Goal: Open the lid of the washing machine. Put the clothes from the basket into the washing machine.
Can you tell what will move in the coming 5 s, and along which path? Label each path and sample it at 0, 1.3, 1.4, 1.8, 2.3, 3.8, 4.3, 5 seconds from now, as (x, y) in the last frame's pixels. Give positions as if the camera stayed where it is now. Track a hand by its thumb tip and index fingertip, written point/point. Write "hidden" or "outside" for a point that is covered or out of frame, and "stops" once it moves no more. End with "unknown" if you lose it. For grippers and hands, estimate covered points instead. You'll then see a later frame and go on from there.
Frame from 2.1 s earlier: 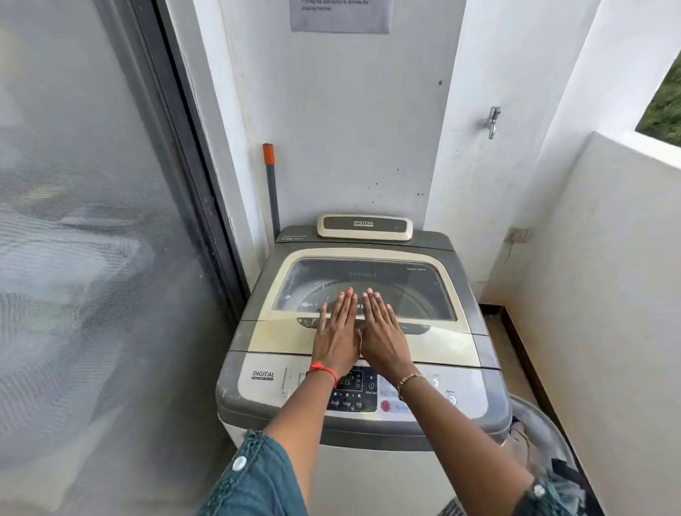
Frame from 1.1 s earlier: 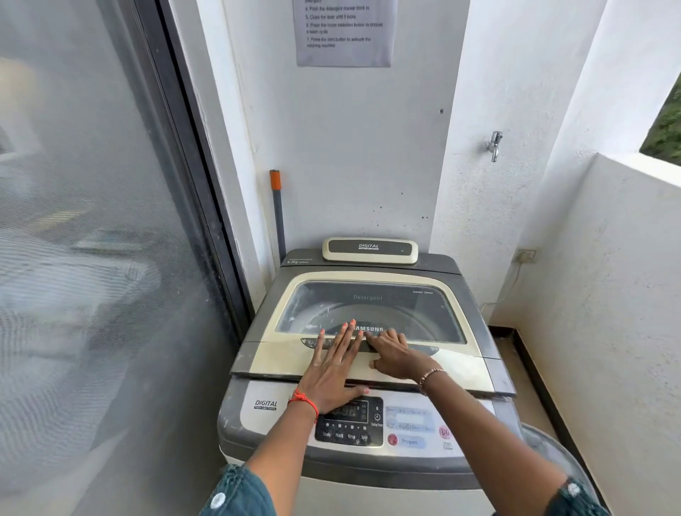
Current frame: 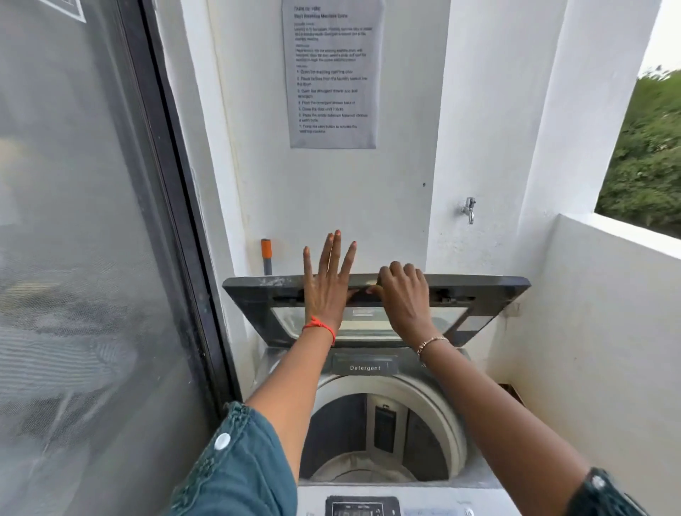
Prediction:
washing machine lid: (372, 314) (369, 288) (369, 289) (364, 284) stops
beige garment: (511, 500) (511, 500) (511, 500) (511, 500) (511, 500) (511, 500) outside outside
left hand: (339, 285)/(344, 234) (369, 251)/(344, 222) (370, 252)/(344, 222) (367, 279)/(351, 238) (447, 373)/(430, 320) outside outside (599, 467)/(606, 438)
right hand: (377, 305)/(389, 290) (379, 243)/(375, 224) (376, 251)/(375, 221) (385, 271)/(390, 236) (502, 384)/(507, 338) outside outside (628, 487)/(628, 445)

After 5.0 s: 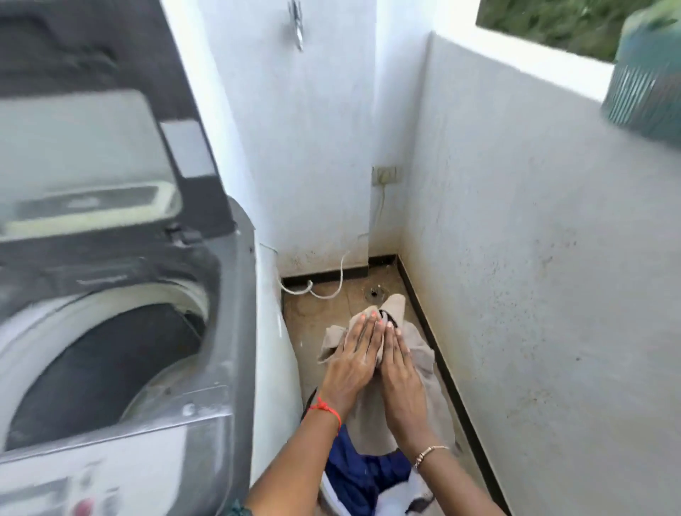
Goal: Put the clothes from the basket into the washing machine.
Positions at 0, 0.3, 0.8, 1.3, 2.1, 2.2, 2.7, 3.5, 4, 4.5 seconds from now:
beige garment: (378, 378) (268, 309) outside (69, 351) (138, 407) (138, 407) (153, 393) stops
royal blue satin curtain: (364, 473) (364, 473) (364, 473) (364, 473) (364, 473) (364, 473) (364, 473) (364, 473) (364, 473) (368, 403)
left hand: (365, 349)/(379, 317) (243, 248)/(254, 184) outside (54, 325)/(79, 300) (114, 381)/(127, 340) (115, 380)/(129, 338) (140, 325)/(145, 320) (349, 338)/(364, 306) (341, 441)/(358, 390) (333, 422)/(363, 401)
right hand: (387, 366)/(392, 323) (289, 273)/(288, 221) outside (103, 368)/(93, 315) (164, 368)/(159, 339) (161, 359)/(158, 332) (162, 321)/(168, 282) (388, 350)/(391, 303) (364, 440)/(384, 392) (344, 453)/(370, 406)

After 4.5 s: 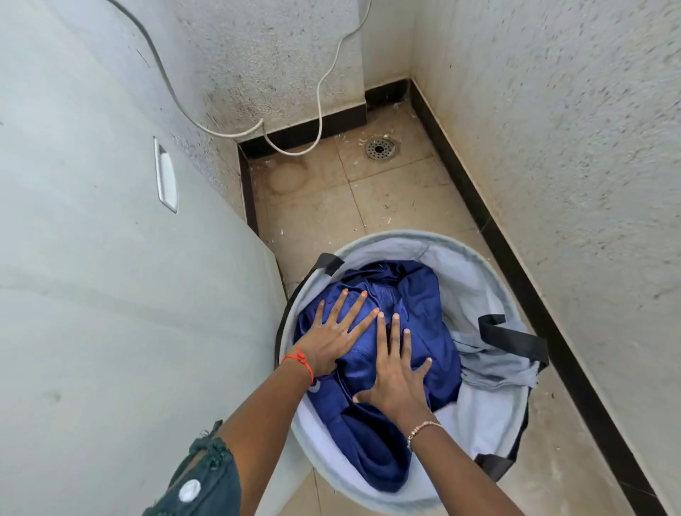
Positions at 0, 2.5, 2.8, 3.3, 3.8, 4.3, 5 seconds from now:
royal blue satin curtain: (375, 356) hidden hidden hidden hidden outside outside

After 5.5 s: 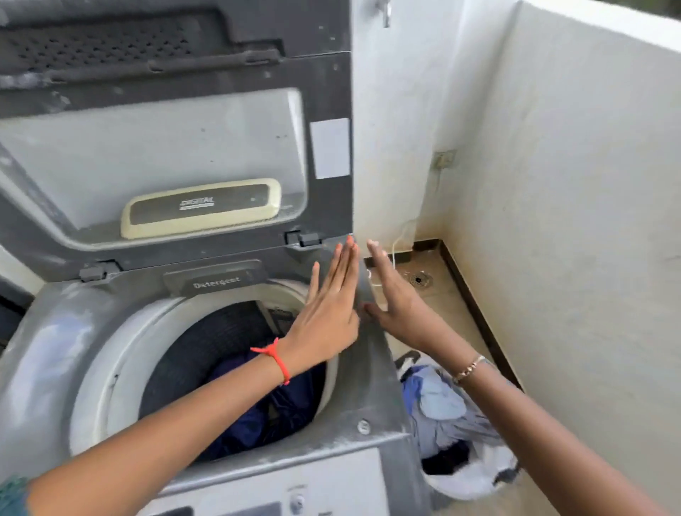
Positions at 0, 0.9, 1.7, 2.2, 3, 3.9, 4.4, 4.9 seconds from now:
two-tone blue garment: (434, 396) (434, 396) (421, 395) (427, 393) (437, 394) (516, 340) (253, 101) (209, 354)
left hand: (353, 303)/(352, 240) (446, 432)/(453, 386) (425, 429)/(440, 398) (433, 411)/(428, 373) (429, 395)/(433, 368) (495, 318)/(520, 270) unknown
right hand: (364, 304)/(373, 241) (462, 445)/(466, 392) (445, 427)/(443, 397) (425, 411)/(436, 380) (466, 398)/(446, 383) (563, 359)/(565, 321) unknown

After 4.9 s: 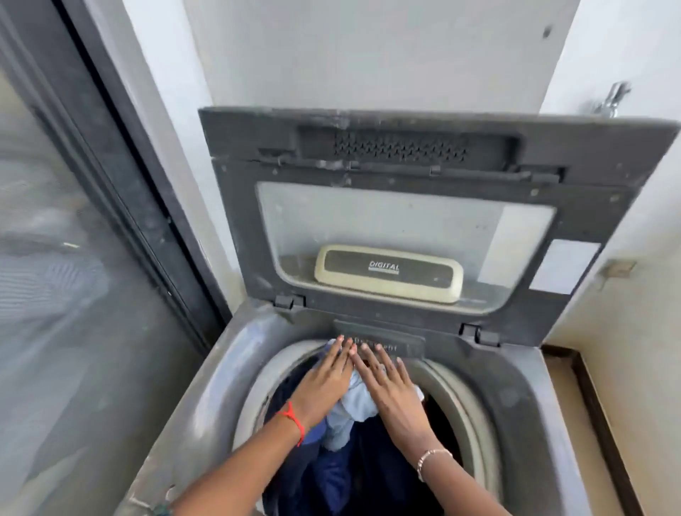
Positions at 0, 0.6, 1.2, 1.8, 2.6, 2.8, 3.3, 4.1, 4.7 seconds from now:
two-tone blue garment: (343, 410) (374, 443) (374, 443) (374, 443) (374, 443) (374, 443) (374, 443) (374, 443) hidden
grey shirt: outside outside outside outside outside outside outside hidden (377, 468)
left hand: (332, 383)/(339, 369) (422, 426)/(408, 354) outside outside outside outside outside unknown
right hand: (374, 400)/(361, 351) (414, 404)/(429, 340) outside outside outside outside outside unknown

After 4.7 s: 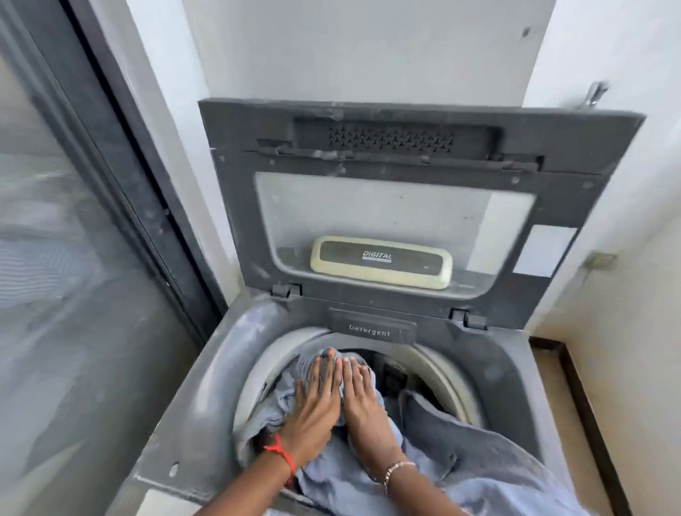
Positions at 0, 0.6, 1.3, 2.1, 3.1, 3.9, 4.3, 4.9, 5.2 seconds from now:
grey shirt: (372, 436) (353, 448) (346, 435) (346, 435) (346, 435) (346, 435) (346, 435) (346, 435) hidden
dark brown curtain: outside outside outside outside outside outside outside outside (408, 495)
left hand: (307, 430)/(334, 355) (330, 451)/(339, 382) outside/(588, 394) outside outside outside outside outside (372, 462)/(437, 384)
right hand: (349, 403)/(348, 349) (337, 461)/(351, 383) (646, 473)/(642, 394) outside outside outside outside outside (486, 513)/(465, 396)

